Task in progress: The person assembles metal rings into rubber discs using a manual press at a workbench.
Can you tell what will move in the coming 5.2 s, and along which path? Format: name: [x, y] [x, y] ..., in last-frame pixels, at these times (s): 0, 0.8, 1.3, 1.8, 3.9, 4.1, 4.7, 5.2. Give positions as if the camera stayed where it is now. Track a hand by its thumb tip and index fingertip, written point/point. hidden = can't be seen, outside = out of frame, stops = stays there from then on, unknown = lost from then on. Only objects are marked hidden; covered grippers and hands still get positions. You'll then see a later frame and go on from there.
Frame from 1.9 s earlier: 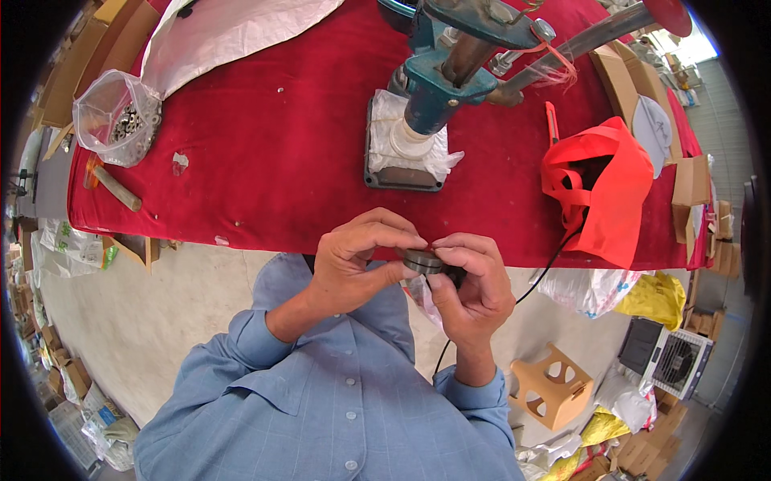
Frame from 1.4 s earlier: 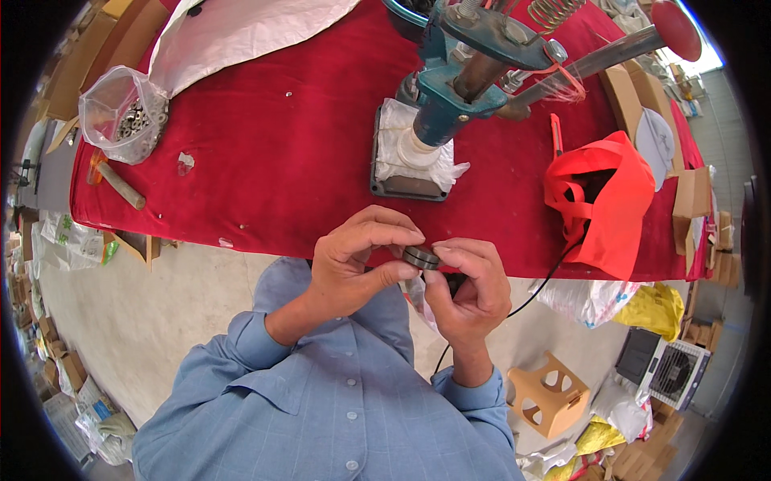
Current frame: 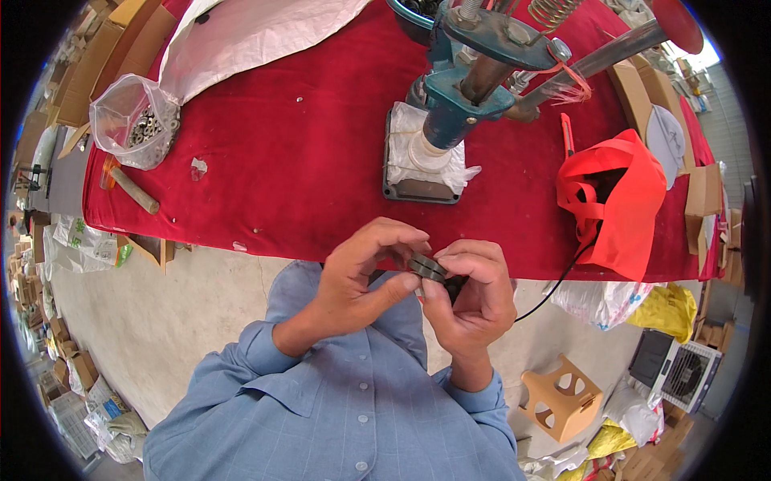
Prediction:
pair of stacked black rubber discs: [428, 268] [433, 279] [431, 253] [477, 296] hidden hidden hidden hidden
bunch of black rubber discs: hidden hidden hidden hidden hidden hidden [307, 64] [298, 110]
left hand: [415, 280]/[421, 245] [415, 284]/[423, 260] [408, 252]/[425, 240] [441, 322]/[455, 310] [291, 26]/[291, 23] [294, 30]/[295, 27] [304, 60]/[300, 49] [260, 122]/[254, 97]
right hand: [420, 280]/[442, 260] [427, 281]/[441, 268] [412, 283]/[449, 242] [477, 305]/[489, 290] [317, 32]/[322, 22] [312, 33]/[317, 24] [299, 46]/[300, 33] [280, 151]/[274, 114]

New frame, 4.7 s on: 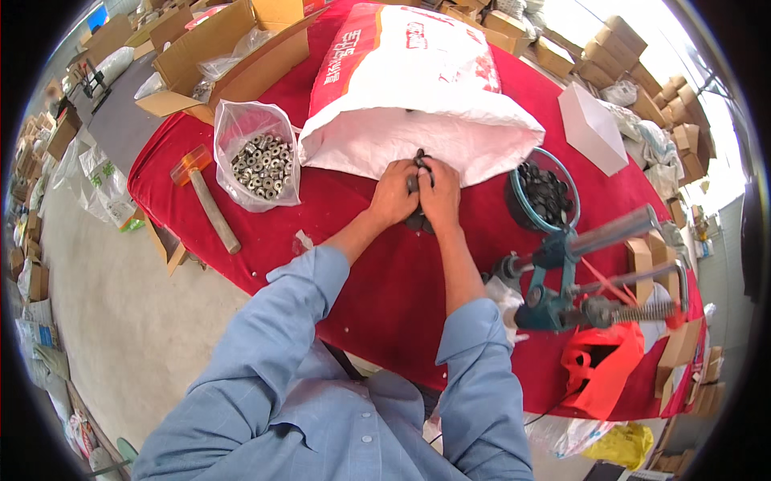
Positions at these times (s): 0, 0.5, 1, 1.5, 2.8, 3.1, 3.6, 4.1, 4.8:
bunch of black rubber discs: [418, 186] [399, 242] [397, 251] [408, 252] [387, 257] [394, 267] [390, 263] [374, 266] [374, 266]
left hand: [422, 186]/[421, 172] [366, 224]/[372, 200] [390, 250]/[393, 212] [426, 227]/[434, 197] [390, 286]/[394, 237] [381, 285]/[386, 243] [390, 281]/[401, 260] [342, 263]/[343, 239] [356, 288]/[362, 264]
right hand: [424, 172]/[428, 159] [383, 264]/[391, 231] [402, 263]/[426, 231] [432, 140]/[441, 121] [392, 271]/[400, 239] [419, 283]/[429, 255] [412, 288]/[420, 275] [411, 280]/[418, 268] [404, 301]/[403, 291]

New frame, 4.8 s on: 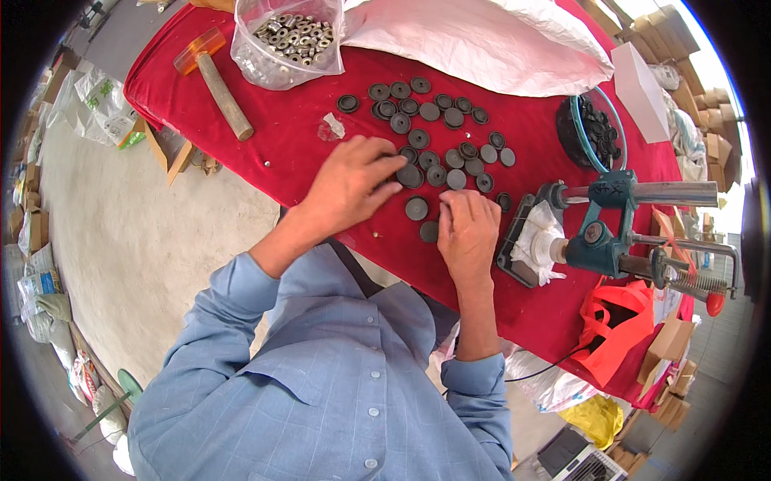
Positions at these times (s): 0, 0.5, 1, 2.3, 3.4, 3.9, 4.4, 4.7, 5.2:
left hand: [388, 187]/[400, 159] [401, 200]/[412, 175] [370, 137]/[367, 126] [361, 219]/[364, 195] [346, 203]/[351, 182] [359, 186]/[360, 168] [367, 148]/[369, 131] [370, 150]/[372, 132] [449, 172]/[454, 152]
right hand: [440, 208]/[443, 197] [432, 192]/[444, 167] [411, 224]/[422, 198] [459, 269]/[474, 250] [491, 221]/[495, 204] [454, 191]/[461, 173] [461, 190]/[469, 178] [508, 177]/[515, 169] [487, 163]/[492, 149]

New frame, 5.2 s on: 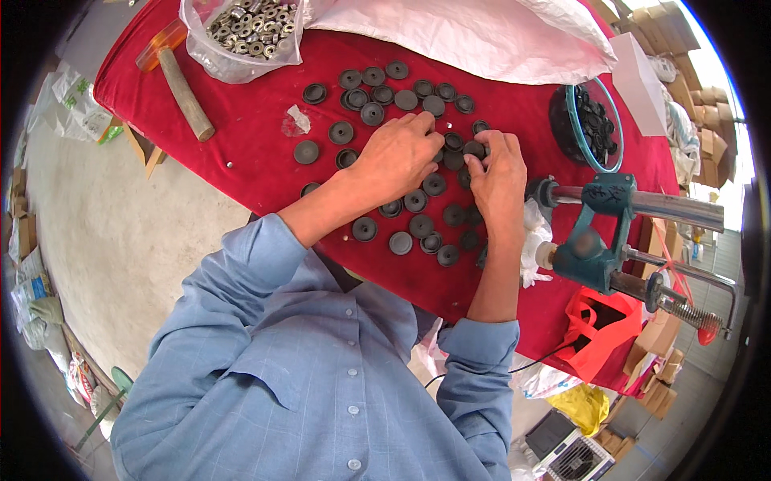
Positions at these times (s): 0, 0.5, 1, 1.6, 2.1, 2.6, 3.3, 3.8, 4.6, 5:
left hand: [431, 166]/[437, 143] [429, 134]/[426, 127] [435, 119]/[440, 99] [434, 114]/[438, 87] [312, 94]/[303, 70] [312, 87]/[303, 77] [380, 112]/[385, 101] [371, 117]/[377, 102] [292, 94]/[300, 70] [289, 88]/[302, 66]
right hand: [473, 156]/[479, 141] [474, 157]/[481, 151] [448, 170]/[461, 158] [501, 158]/[507, 144] [504, 153]/[506, 134] [406, 115]/[414, 93] [471, 125]/[477, 113] [460, 132]/[460, 116] [484, 105]/[480, 88] [480, 109]/[470, 92]

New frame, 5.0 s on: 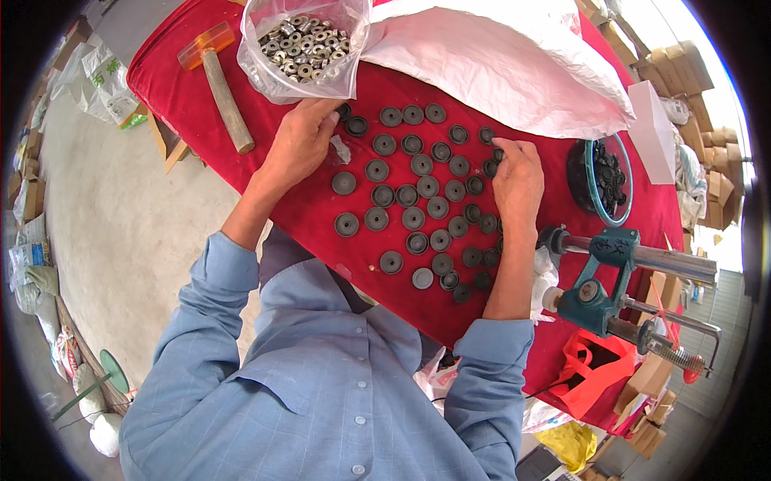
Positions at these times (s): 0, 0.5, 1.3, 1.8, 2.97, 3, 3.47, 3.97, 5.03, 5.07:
bunch of black rubber discs: [428, 195] [428, 194] [426, 200] [436, 195] [440, 193] [440, 193] [440, 193] [444, 194] [447, 203] [448, 202]
left hand: [331, 116]/[344, 96] [390, 139]/[400, 100] [357, 156]/[364, 113] [386, 250]/[376, 177] [341, 194]/[349, 163] [343, 193]/[350, 165] [376, 164]/[375, 154] [401, 227]/[402, 163] [451, 154]/[450, 100] [451, 155]/[452, 103]
right hand: [504, 157]/[497, 140] [509, 156]/[501, 133] [514, 200]/[524, 173] [480, 249]/[513, 227] [454, 276]/[489, 250] [456, 278]/[489, 253] [459, 289]/[476, 267] [458, 291]/[473, 269] [480, 269]/[507, 244] [484, 261]/[512, 236]

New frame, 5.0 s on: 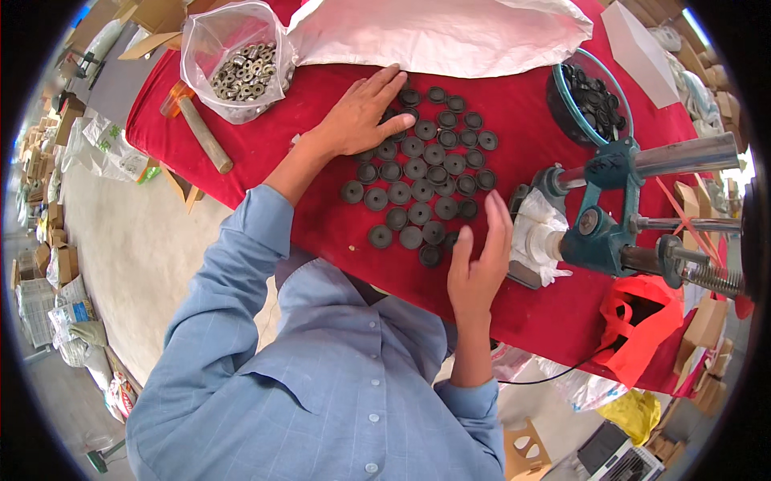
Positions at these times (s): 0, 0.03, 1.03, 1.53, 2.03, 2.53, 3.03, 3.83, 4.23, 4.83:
black rubber disc: [411, 237] [411, 237] [411, 237] [409, 237] [414, 243] [368, 222] stops
left hand: [413, 122]/[401, 73] [413, 124]/[403, 76] [397, 252]/[382, 171] [396, 257]/[405, 220] [398, 244]/[402, 231] [421, 185]/[422, 168] [314, 155]/[315, 141] [378, 253]/[344, 160] [386, 245]/[347, 158] [361, 238]/[338, 192]
right hand: [469, 230]/[490, 196] [471, 221]/[494, 187] [420, 262]/[466, 219] [440, 272]/[461, 240] [445, 274]/[459, 244] [448, 271]/[466, 242] [445, 268]/[453, 244] [432, 262]/[461, 235] [414, 261]/[436, 237] [436, 264]/[447, 250]

